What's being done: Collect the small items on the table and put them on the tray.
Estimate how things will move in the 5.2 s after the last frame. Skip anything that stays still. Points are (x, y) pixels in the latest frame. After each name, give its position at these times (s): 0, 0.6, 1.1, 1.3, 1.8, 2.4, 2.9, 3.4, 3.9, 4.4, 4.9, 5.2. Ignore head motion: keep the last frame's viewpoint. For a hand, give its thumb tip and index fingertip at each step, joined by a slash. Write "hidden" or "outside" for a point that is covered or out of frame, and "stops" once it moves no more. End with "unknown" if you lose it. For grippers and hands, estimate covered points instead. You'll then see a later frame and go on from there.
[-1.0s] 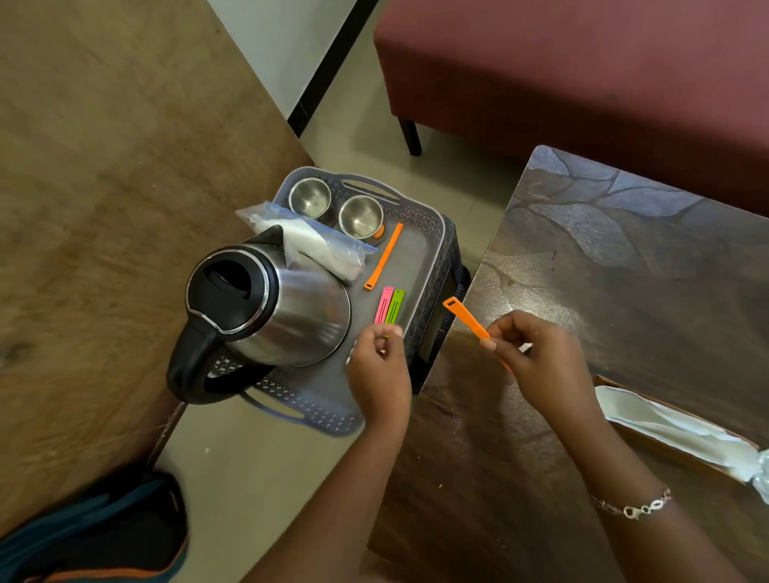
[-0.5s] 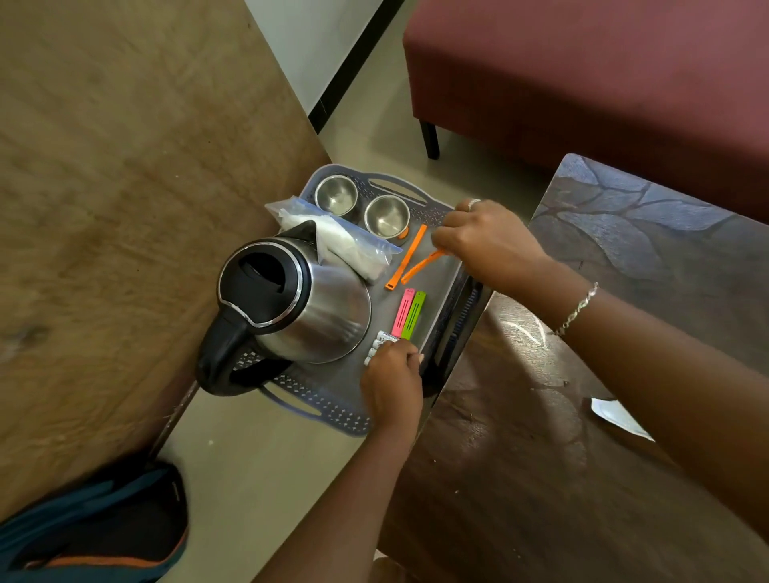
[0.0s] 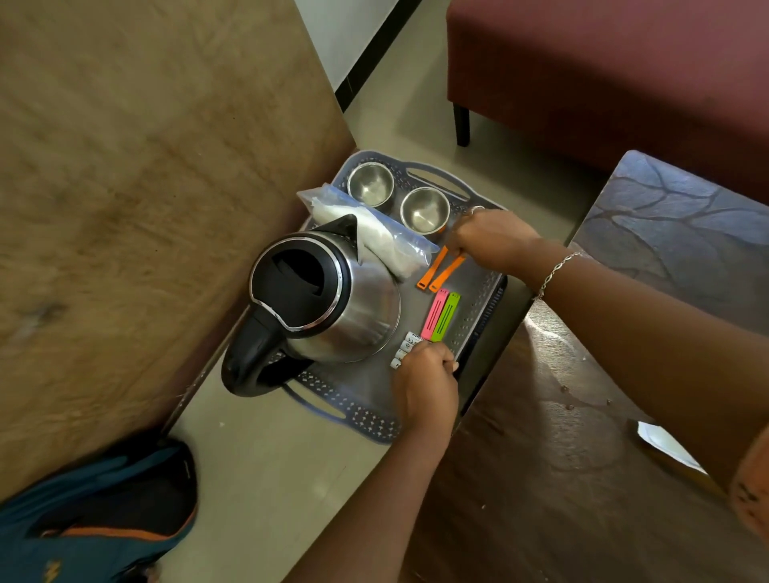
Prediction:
left hand: (443, 358)/(453, 360) (441, 360)/(454, 360) (444, 360)/(452, 361) (451, 356)/(454, 357) (427, 303)/(424, 292) (439, 311)/(430, 283) (695, 442)/(648, 360) outside outside outside outside outside
right hand: (467, 243)/(455, 248) (486, 235)/(474, 236) (476, 242)/(475, 235) (474, 245)/(460, 238) (480, 246)/(474, 239) (491, 238)/(489, 209) (748, 387)/outside outside outside outside outside outside

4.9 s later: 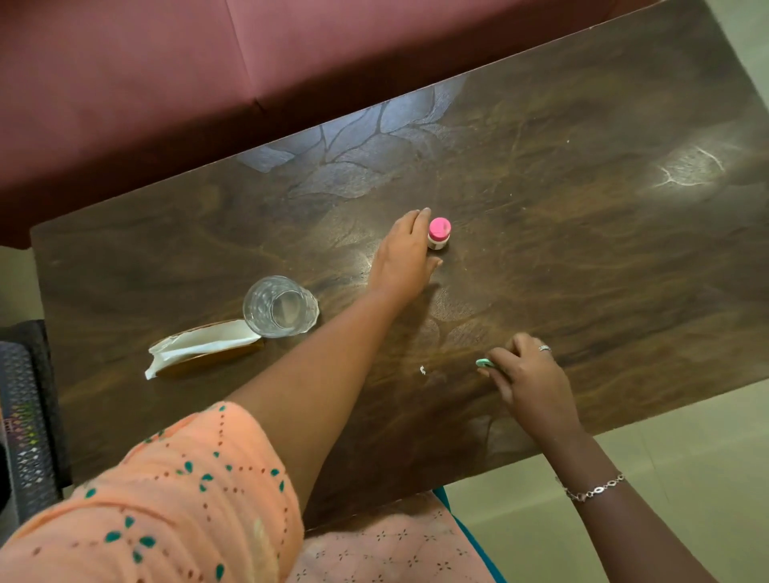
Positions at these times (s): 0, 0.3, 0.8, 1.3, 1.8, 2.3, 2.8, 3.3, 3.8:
mint green measuring scoop: (490, 365) (502, 343) (486, 306) (316, 304) (69, 401) outside outside outside (16, 376)
small white bottle with pink cap: (437, 234) (440, 235) (419, 257) (213, 322) outside outside (20, 512) (30, 508) (22, 512)
left hand: (436, 257)/(421, 205) (433, 248)/(437, 210) (421, 266)/(412, 253) (197, 342)/(175, 327) outside outside outside (5, 527)/outside outside
right hand: (487, 368)/(496, 366) (505, 347)/(501, 334) (495, 330)/(491, 315) (325, 324)/(317, 319) (74, 409)/(51, 406) outside outside outside outside

